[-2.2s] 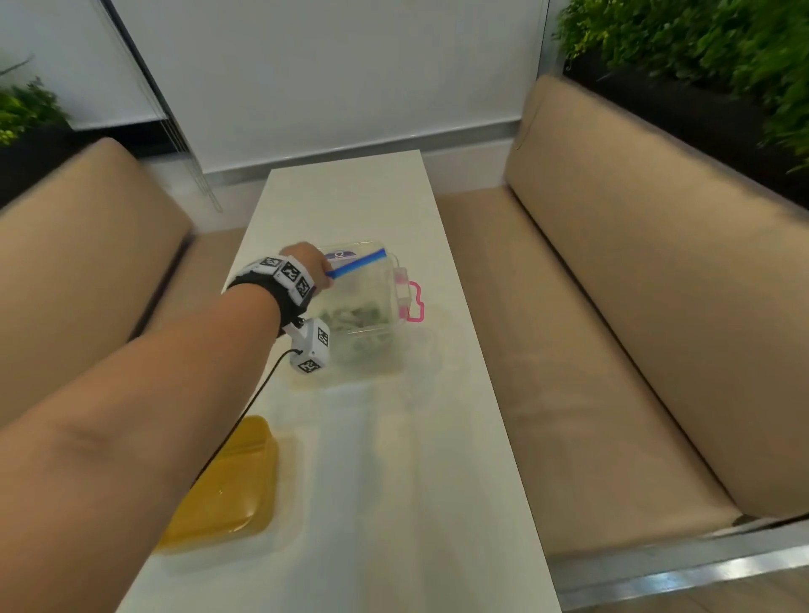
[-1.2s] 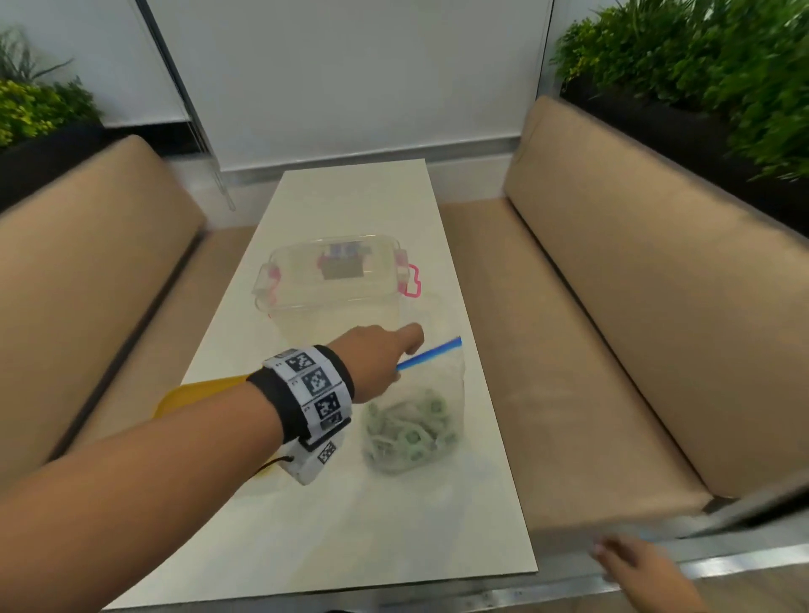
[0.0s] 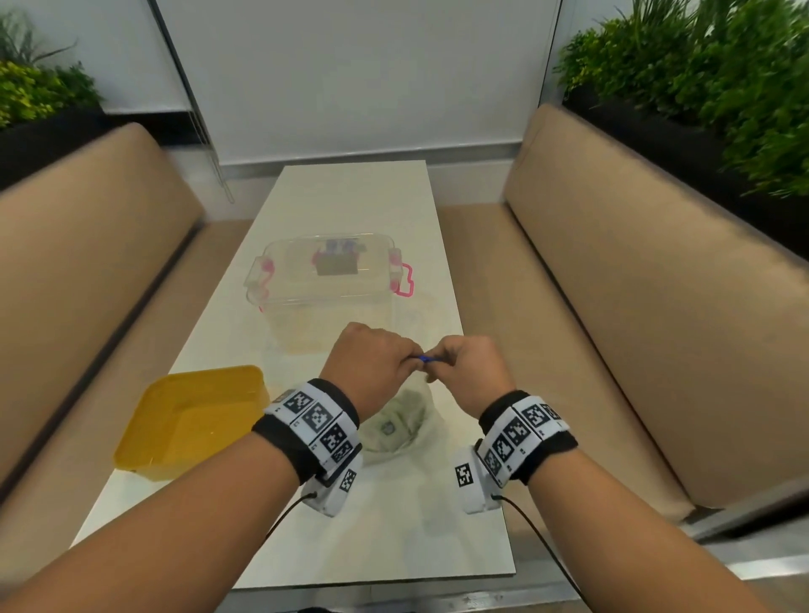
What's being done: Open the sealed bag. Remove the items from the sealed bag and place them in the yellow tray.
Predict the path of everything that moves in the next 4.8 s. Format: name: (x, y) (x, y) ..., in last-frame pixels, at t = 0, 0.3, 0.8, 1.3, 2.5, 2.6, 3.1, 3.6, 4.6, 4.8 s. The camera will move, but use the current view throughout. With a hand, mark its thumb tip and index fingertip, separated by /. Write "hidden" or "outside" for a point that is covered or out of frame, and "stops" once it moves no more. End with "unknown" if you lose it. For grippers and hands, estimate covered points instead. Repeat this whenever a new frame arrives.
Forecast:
clear zip bag with blue seal: (396, 415) (393, 404) (365, 408) (367, 411) (380, 405) (380, 411) (381, 393) (390, 413) (390, 405) (387, 404)
left hand: (423, 353)/(421, 356) (355, 350)/(355, 348) (327, 340)/(304, 357) (319, 383)/(332, 377) (343, 385)/(362, 357) (350, 390)/(364, 364) (363, 409)/(360, 348) (380, 438)/(370, 378) (379, 424)/(366, 388) (375, 418)/(359, 383)
right hand: (423, 364)/(424, 370) (442, 364)/(446, 370) (387, 372)/(409, 387) (404, 367)/(368, 367) (420, 385)/(390, 377) (408, 387)/(391, 383) (402, 420)/(393, 364) (399, 440)/(397, 382) (416, 422)/(403, 379) (410, 418)/(400, 377)

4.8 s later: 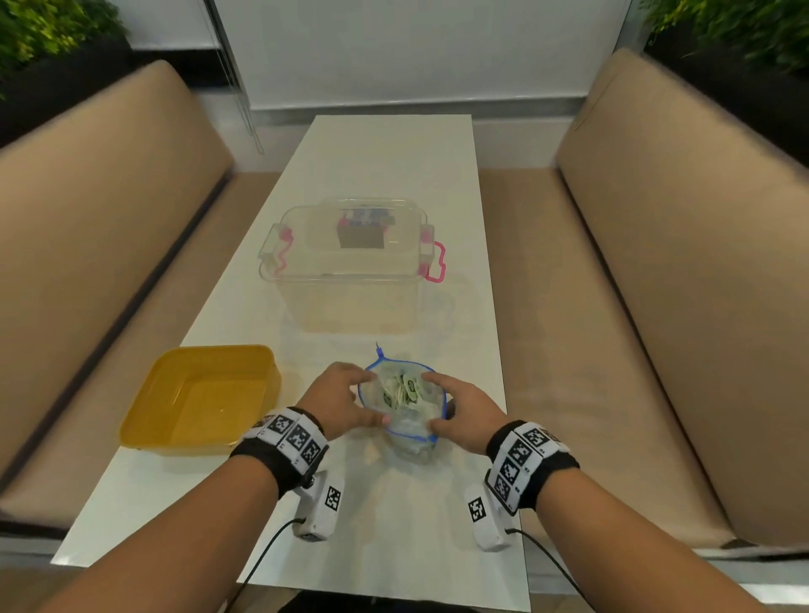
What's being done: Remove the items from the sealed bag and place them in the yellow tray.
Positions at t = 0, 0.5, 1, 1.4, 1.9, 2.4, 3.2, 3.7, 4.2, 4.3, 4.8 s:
clear zip bag with blue seal: (404, 403) (399, 410) (397, 420) (400, 413) (388, 382) stops
small green tea packet: hidden hidden (408, 369) (429, 382) (400, 352) (268, 342) (278, 376) (287, 381) (277, 363) (261, 362) (247, 338)
small green tea packet: hidden hidden hidden hidden (364, 365) (248, 343) (249, 375) (275, 370) stops
left hand: (390, 421)/(376, 377) (392, 377)/(379, 385) (408, 366)/(404, 360) (391, 412)/(391, 410) (351, 345)/(363, 347) (238, 319)/(254, 320) (242, 360)/(240, 359) (257, 353)/(263, 355) (266, 344)/(259, 348) (262, 338)/(253, 354) (250, 344)/(256, 336)
right hand: (429, 424)/(421, 375) (410, 401)/(408, 366) (411, 370)/(422, 374) (426, 388)/(429, 395) (408, 359)/(410, 365) (237, 342)/(256, 347) (275, 385)/(281, 396) (284, 390)/(290, 398) (275, 382)/(287, 351) (268, 381)/(278, 349) (249, 350)/(261, 347)

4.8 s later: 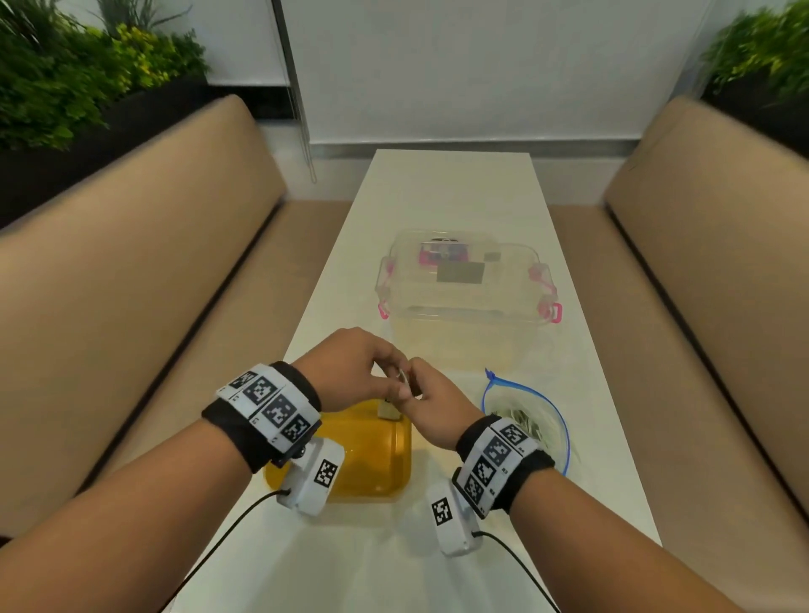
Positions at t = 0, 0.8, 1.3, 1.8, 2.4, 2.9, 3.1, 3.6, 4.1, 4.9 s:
clear zip bag with blue seal: (528, 420) (528, 420) (528, 420) (523, 438) (535, 454) (545, 458) (548, 457) (530, 461) stops
small green tea packet: (403, 378) (386, 432) (395, 424) (396, 419) stops
small green tea packet: hidden hidden hidden hidden hidden hidden hidden hidden (569, 415) (475, 393)
small green tea packet: hidden hidden hidden hidden hidden hidden hidden (590, 430) (572, 412) (511, 397)
left hand: (408, 385)/(412, 376) (380, 404)/(378, 412) (388, 394)/(378, 398) (507, 416)/(524, 403) (517, 486)/(500, 411) (542, 461)/(551, 438) (550, 446)/(547, 448) (574, 395)/(580, 381) (568, 404)/(571, 394) (478, 368)/(471, 367)
right hand: (391, 389)/(398, 386) (410, 424)/(420, 390) (416, 421)/(426, 379) (531, 448)/(535, 429) (564, 471)/(553, 420) (558, 486)/(560, 417) (558, 481)/(560, 416) (553, 445)/(567, 384) (547, 416)/(538, 398) (466, 393)/(470, 379)

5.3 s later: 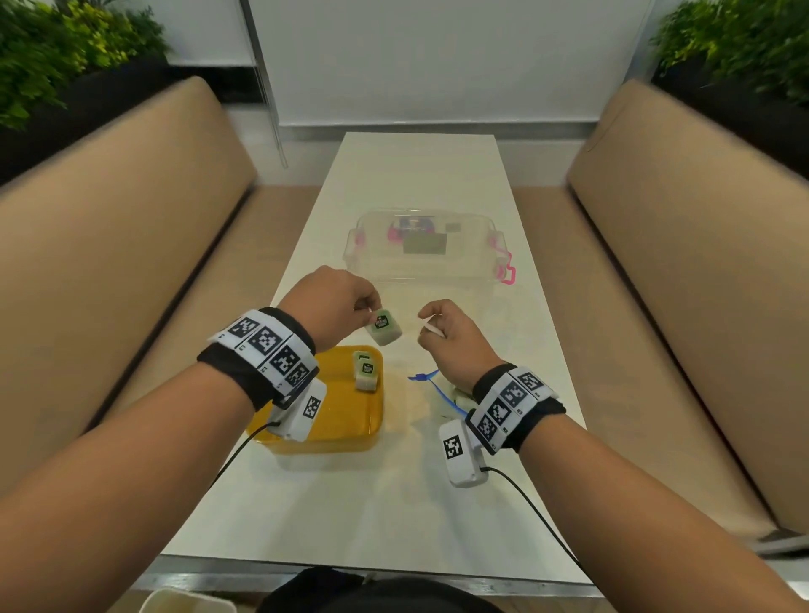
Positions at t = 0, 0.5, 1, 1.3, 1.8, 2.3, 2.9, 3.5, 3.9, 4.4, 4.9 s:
clear zip bag with blue seal: (455, 399) (455, 399) (455, 399) (455, 399) (455, 399) (455, 399) (492, 391) (504, 393) (501, 398) (486, 395) (486, 395)
small green tea packet: (383, 326) (367, 381) (369, 371) (369, 371) (369, 371) hidden hidden hidden hidden hidden hidden
small green tea packet: (432, 329) (418, 332) (409, 337) (389, 333) (354, 381) (368, 384) (368, 380) stops
small green tea packet: hidden hidden hidden hidden hidden hidden hidden hidden hidden (530, 364) (554, 365)
left hand: (374, 310)/(377, 308) (356, 362)/(359, 367) (409, 308)/(401, 316) (387, 313)/(388, 312) (346, 370)/(351, 369) (363, 361)/(366, 362) (482, 346)/(489, 351) (486, 412)/(486, 362) (501, 406)/(510, 381) (531, 347)/(529, 350) (495, 403)/(501, 400)
right hand: (422, 334)/(418, 321) (420, 336)/(415, 334) (408, 339)/(408, 341) (391, 339)/(391, 344) (379, 385)/(385, 359) (381, 385)/(384, 355) (509, 362)/(501, 362) (528, 409)/(516, 370) (523, 412)/(515, 376) (511, 367)/(511, 361) (548, 377)/(557, 370)

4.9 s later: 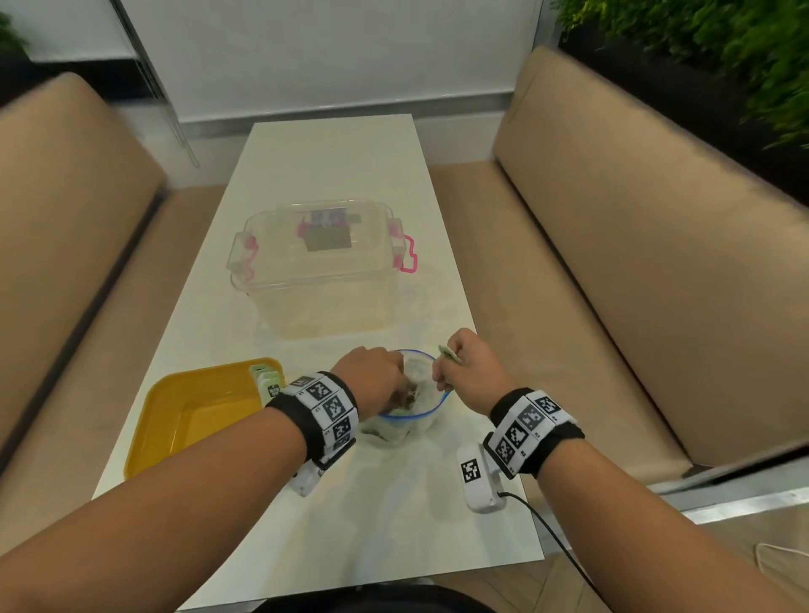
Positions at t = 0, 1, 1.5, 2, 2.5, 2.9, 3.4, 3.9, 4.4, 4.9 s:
small green tea packet: (449, 354) (386, 327) (339, 325) (311, 315) (319, 346) (304, 342) (272, 356) (253, 435) (269, 409) (269, 409)
small green tea packet: hidden (355, 329) (292, 329) (236, 347) (262, 407) (254, 406) (254, 406) (254, 406) hidden hidden
left hand: (397, 401)/(406, 396) (342, 330)/(362, 312) (291, 307)/(305, 308) (237, 330)/(232, 331) (250, 387)/(254, 393) (269, 373)/(272, 349) (259, 340)/(266, 337) (244, 417)/(251, 410) (271, 373)/(273, 366) (383, 382)/(385, 371)
right hand: (445, 366)/(452, 359) (362, 328)/(360, 341) (312, 331)/(307, 328) (299, 326)/(287, 336) (311, 331)/(308, 332) (299, 353)/(298, 352) (273, 364)/(281, 367) (278, 407)/(285, 376) (274, 403)/(288, 372) (408, 387)/(419, 365)

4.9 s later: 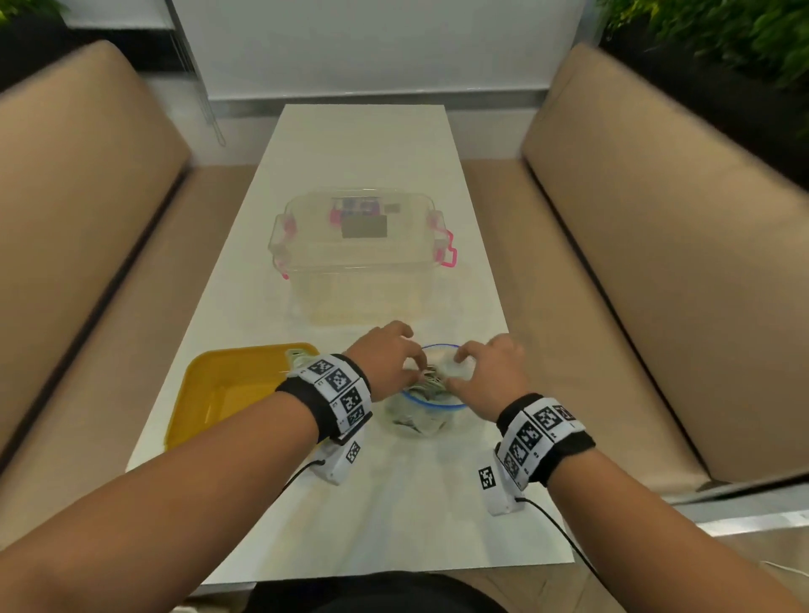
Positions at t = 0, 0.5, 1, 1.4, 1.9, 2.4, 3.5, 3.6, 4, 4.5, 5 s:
clear zip bag with blue seal: (427, 392) (450, 386) (443, 398) (440, 399) (418, 397) stops
small green tea packet: hidden hidden hidden (432, 396) (487, 349) (508, 351) (384, 323) (381, 318) (362, 327) (344, 321) (301, 364)
small green tea packet: hidden hidden hidden hidden hidden (454, 373) (332, 323) (313, 340) (295, 419) (297, 410) (297, 410)
left hand: (422, 375)/(423, 364) (444, 403)/(421, 342) (462, 365)/(440, 366) (443, 368)/(431, 375) (483, 335)/(463, 347) (463, 360)/(464, 360) (318, 310)/(325, 308) (297, 329)/(300, 326) (284, 402)/(289, 401) (303, 378)/(301, 365) (298, 362)/(293, 353)
right hand: (446, 381)/(457, 361) (472, 399)/(462, 355) (455, 405)/(458, 364) (444, 402)/(458, 361) (489, 356)/(476, 343) (495, 346)/(489, 369) (370, 326)/(361, 318) (374, 334)/(369, 321) (356, 335)/(353, 334) (348, 329)/(340, 336) (307, 365)/(315, 353)

